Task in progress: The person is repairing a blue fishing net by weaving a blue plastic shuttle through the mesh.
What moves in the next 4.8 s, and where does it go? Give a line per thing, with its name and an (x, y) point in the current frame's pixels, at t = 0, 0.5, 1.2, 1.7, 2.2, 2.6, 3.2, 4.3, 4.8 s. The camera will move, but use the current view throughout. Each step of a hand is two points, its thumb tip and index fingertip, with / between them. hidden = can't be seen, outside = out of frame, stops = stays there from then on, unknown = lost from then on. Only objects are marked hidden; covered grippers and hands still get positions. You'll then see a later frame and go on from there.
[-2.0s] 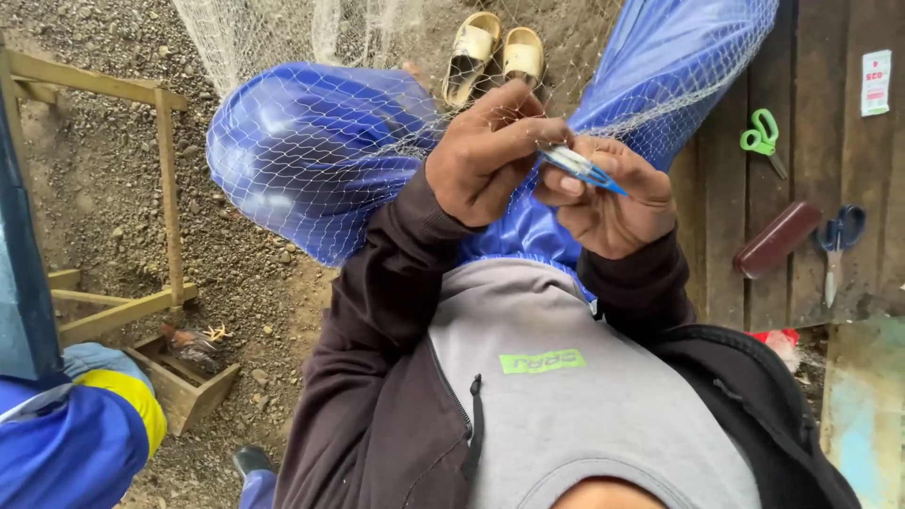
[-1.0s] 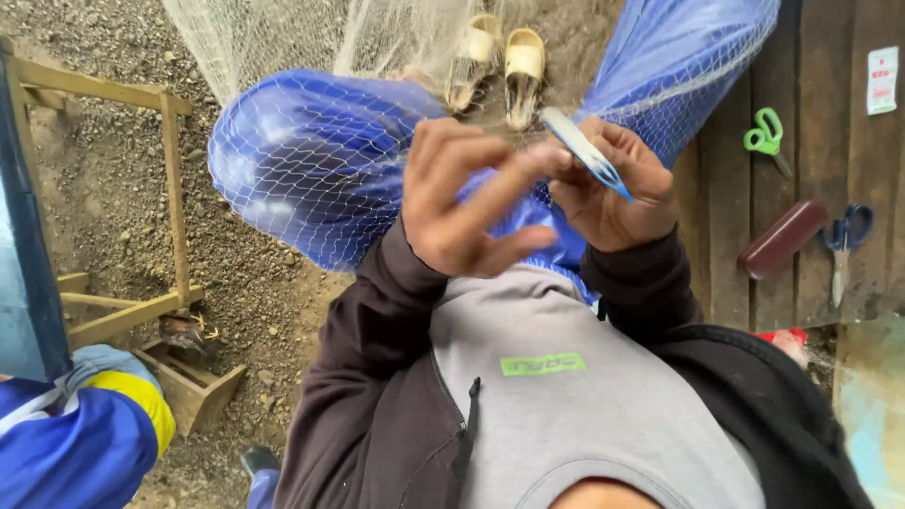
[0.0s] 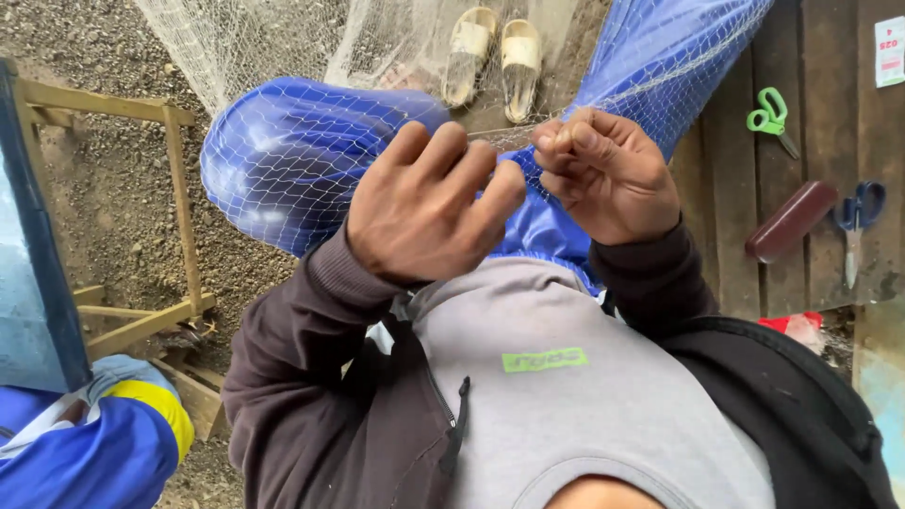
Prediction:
blue plastic netting shuttle with white twine: hidden hidden (430, 393) (424, 300) (462, 309) (443, 294) (494, 133) (429, 354) (438, 278)
white mesh fishing net: (396, 113) (412, 112) (406, 142) (401, 142) (404, 150) (398, 147) (379, 133) (402, 145) (391, 147)
left hand: (504, 182)/(494, 177) (547, 197)/(525, 204) (472, 404)/(477, 425) (419, 299)/(437, 246) (458, 299)/(479, 277) (444, 290)/(471, 247) (486, 139)/(501, 119) (468, 370)/(465, 384) (446, 242)/(436, 200)
right hand: (577, 134)/(565, 149) (580, 126)/(565, 141) (553, 129)/(540, 151) (551, 119)/(539, 139) (530, 168)/(527, 185) (572, 139)/(559, 153) (588, 132)/(572, 147) (560, 119)/(545, 132) (527, 133)/(518, 119)

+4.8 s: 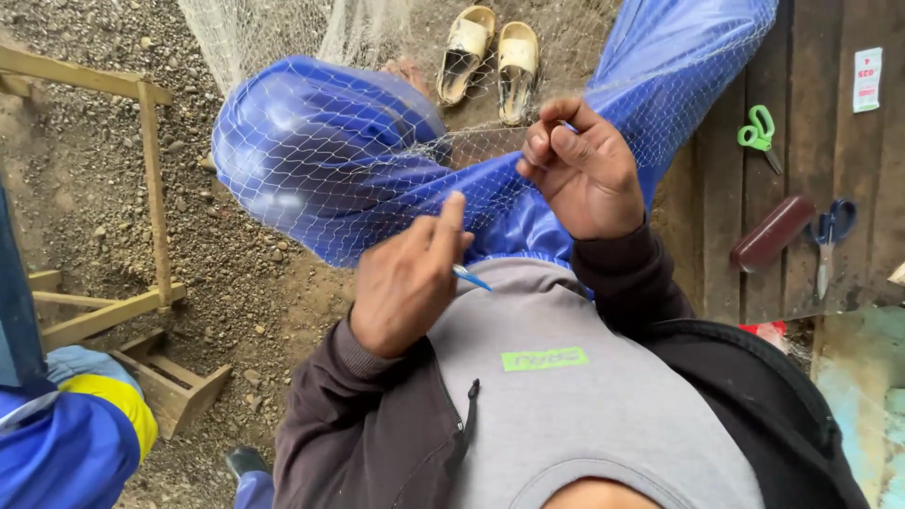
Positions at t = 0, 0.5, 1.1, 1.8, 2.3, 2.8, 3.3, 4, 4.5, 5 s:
blue plastic netting shuttle with white twine: (458, 271) (462, 298) (454, 286) (426, 303) (429, 302) (395, 304) (546, 163) (566, 141) (558, 252) (468, 160)
white mesh fishing net: (413, 134) (419, 135) (423, 133) (417, 134) (417, 138) (416, 136) (414, 125) (421, 121) (427, 126) (408, 117)
left hand: (467, 235)/(460, 192) (473, 243)/(495, 213) (442, 244)/(475, 215) (420, 267)/(445, 236) (422, 269)/(447, 236) (430, 281)/(408, 235) (525, 166)/(546, 144) (549, 171)/(544, 123) (583, 305)/(584, 320) (521, 180)/(522, 169)
right hand: (555, 129)/(545, 114) (553, 148)/(547, 150) (583, 145)/(576, 140) (591, 158)/(578, 170) (589, 170)/(578, 181) (594, 141)/(581, 156) (608, 119)/(592, 139) (589, 138)/(583, 156) (581, 111)/(569, 130) (575, 134)/(574, 151)

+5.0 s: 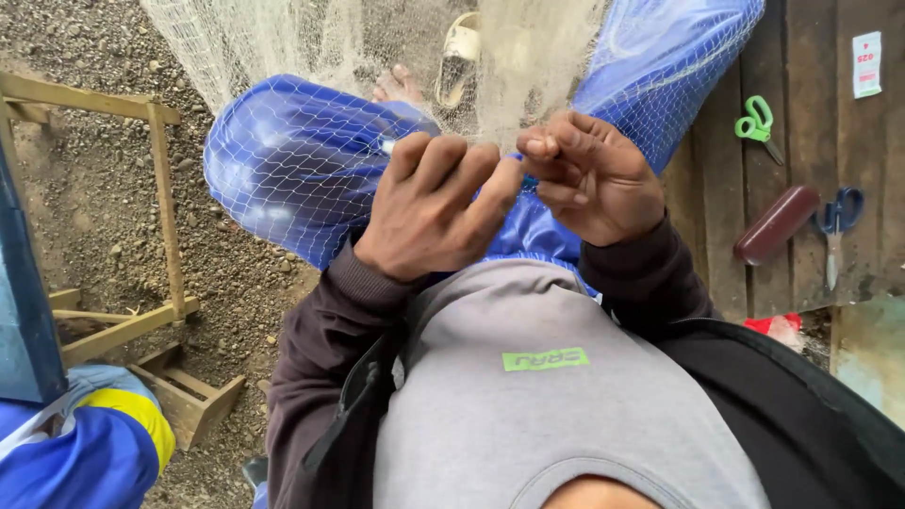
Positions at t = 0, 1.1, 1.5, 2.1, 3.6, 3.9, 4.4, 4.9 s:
blue plastic netting shuttle with white twine: (452, 164) (523, 189) (402, 290) (414, 301) (417, 290) (418, 288) (398, 289) (520, 149)
white mesh fishing net: (396, 124) (417, 133) (413, 140) (399, 144) (408, 148) (407, 148) (413, 135) (401, 127)
left hand: (505, 181)/(506, 170) (569, 263)/(568, 241) (447, 270)/(472, 242) (396, 265)/(415, 239) (401, 258)/(419, 233) (398, 255)/(421, 231) (392, 269)/(404, 236) (506, 151)/(527, 118)
right hand: (560, 134)/(561, 150) (565, 126)/(563, 149) (555, 118)/(547, 131) (526, 151)/(524, 169) (548, 174)/(541, 186) (542, 170)/(534, 183) (583, 144)/(571, 161) (581, 132)/(571, 148)

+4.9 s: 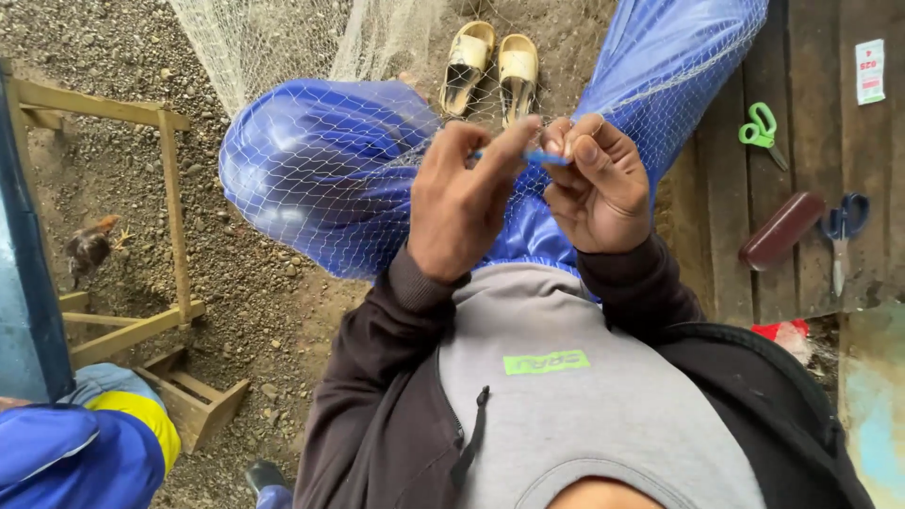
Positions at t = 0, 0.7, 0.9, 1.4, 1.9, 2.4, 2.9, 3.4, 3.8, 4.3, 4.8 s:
blue plastic netting shuttle with white twine: (523, 156) (535, 150) (548, 161) (560, 146) (504, 277) (461, 168) (550, 203) (391, 272) (295, 276) (362, 284) (394, 299)
white mesh fishing net: (407, 134) (405, 145) (402, 146) (405, 142) (425, 152) (402, 135) (420, 151) (422, 155) (412, 154) (407, 157) (405, 162)
left hand: (510, 157)/(531, 125) (502, 156)/(516, 139) (516, 152)/(525, 147) (513, 243)/(517, 188) (565, 303)/(579, 301) (518, 188)/(523, 189) (595, 233)/(601, 223) (490, 282)/(493, 234) (382, 265)/(401, 254) (385, 295)/(414, 279) (401, 295)/(422, 285)
right hand: (583, 139)/(574, 155) (568, 153)/(566, 168) (566, 164)/(557, 172) (581, 147)/(568, 166) (565, 130)/(563, 150) (582, 149)/(585, 162) (562, 131)/(558, 149) (553, 139)/(547, 152) (559, 154)/(553, 163) (533, 172)/(534, 188) (508, 183)/(506, 195)

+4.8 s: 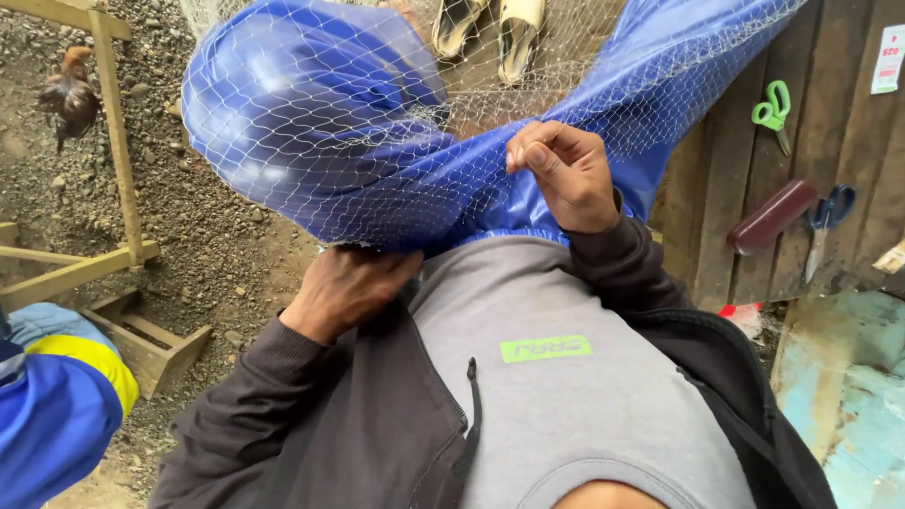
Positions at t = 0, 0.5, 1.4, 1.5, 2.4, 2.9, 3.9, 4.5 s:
blue plastic netting shuttle with white twine: (390, 269) (424, 285) (226, 279) (230, 247) (575, 76) (593, 97) (617, 124) (485, 101)
white mesh fishing net: (410, 110) (418, 101) (446, 94) (445, 93) (425, 79) (441, 83) (441, 102) (460, 76)
left hand: (393, 261)/(417, 252) (409, 279)/(442, 242) (226, 278)/(249, 234) (237, 250)/(235, 232) (546, 80)/(580, 56) (611, 135)/(631, 88) (664, 230)/(685, 240) (616, 218)/(645, 247)
right hand: (527, 147)/(522, 161) (586, 114)/(569, 130) (614, 100)/(609, 109) (611, 97)/(601, 109) (635, 74)/(618, 95) (626, 88)/(607, 105) (578, 79)/(567, 86) (610, 78)/(598, 95)

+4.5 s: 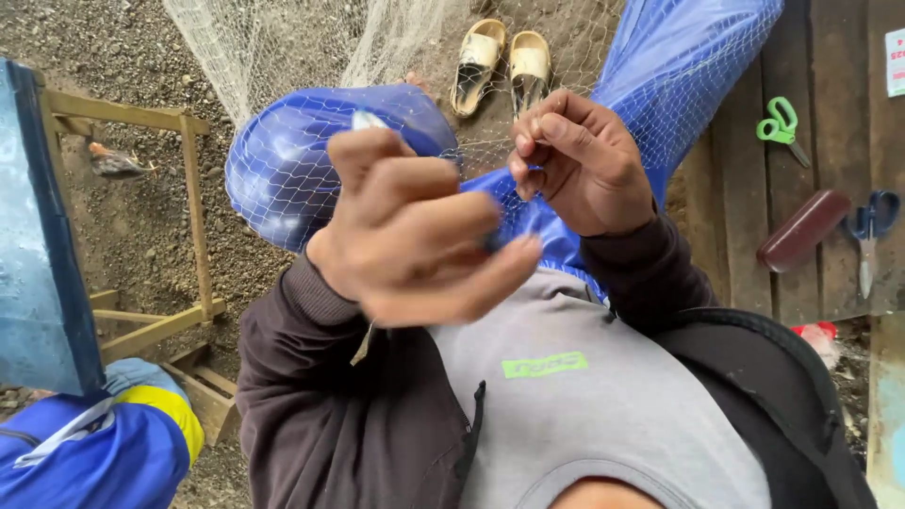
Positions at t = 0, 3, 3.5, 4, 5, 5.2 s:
blue plastic netting shuttle with white twine: (389, 153) (326, 66) (332, 79) (343, 104) (462, 409) (455, 378)
white mesh fishing net: (421, 134) (435, 140) (435, 141) (441, 159) (428, 171) (432, 167)
left hand: (504, 227)/(536, 249) (292, 55)/(301, 75) unknown
right hand: (545, 121)/(539, 135) (528, 138)/(531, 153) (527, 139)/(536, 154) (541, 120)/(540, 126) (504, 178)/(523, 190) (540, 156)/(539, 165)

